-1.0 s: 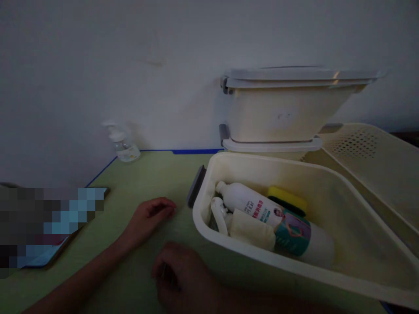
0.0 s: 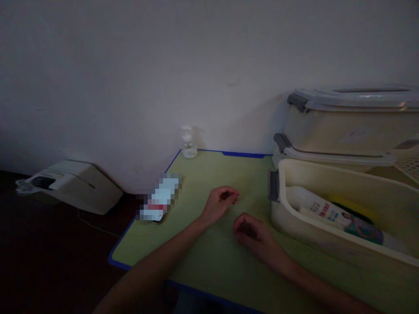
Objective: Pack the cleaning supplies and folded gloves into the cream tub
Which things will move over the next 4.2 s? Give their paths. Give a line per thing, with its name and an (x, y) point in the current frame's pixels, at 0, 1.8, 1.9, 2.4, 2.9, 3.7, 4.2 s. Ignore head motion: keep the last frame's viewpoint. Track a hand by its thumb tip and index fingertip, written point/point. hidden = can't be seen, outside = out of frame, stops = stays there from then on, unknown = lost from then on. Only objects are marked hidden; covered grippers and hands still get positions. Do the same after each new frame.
clear foam pump soap bottle: (189, 146) (191, 147) (193, 147) (209, 155) (206, 154) (240, 161) (234, 206)
left hand: (236, 194)/(238, 195) (190, 146)/(187, 146) (193, 146)/(190, 146) (217, 164)/(205, 157) (196, 161)/(192, 159) (224, 161)/(233, 155) (220, 208)/(225, 189)
right hand: (237, 232)/(237, 232) (202, 158)/(203, 156) (203, 157)/(205, 154) (201, 172)/(215, 158) (196, 184)/(213, 162) (235, 207)/(240, 169) (233, 257)/(240, 210)

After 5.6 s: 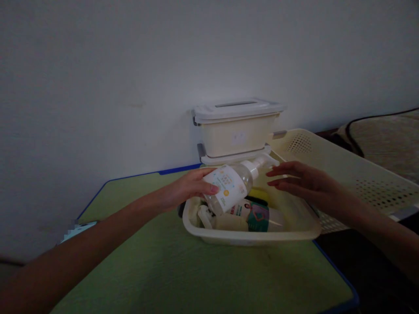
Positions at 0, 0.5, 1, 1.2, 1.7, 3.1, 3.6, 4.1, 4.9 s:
clear foam pump soap bottle: (230, 185) (234, 196) (232, 211) (233, 212) (235, 215) stops
left hand: (222, 191)/(230, 177) (225, 207)/(235, 189) (215, 220)/(234, 202) (217, 214)/(233, 211) (220, 220)/(236, 215) (228, 216)/(221, 206) (226, 211)/(222, 209) unknown
right hand: (275, 182)/(273, 172) (268, 191)/(259, 174) (275, 223)/(271, 207) (275, 226)/(268, 211) (283, 225)/(269, 216) (281, 216)/(260, 218) (276, 203)/(263, 201) (274, 206)/(267, 216) (300, 230)/(273, 206)

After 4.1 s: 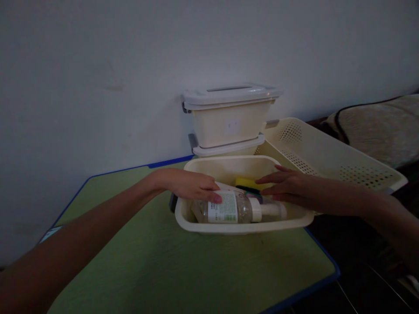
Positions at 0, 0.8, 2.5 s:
right hand: (270, 196)/(261, 206) (294, 217)/(268, 196) (277, 79)/(271, 85)

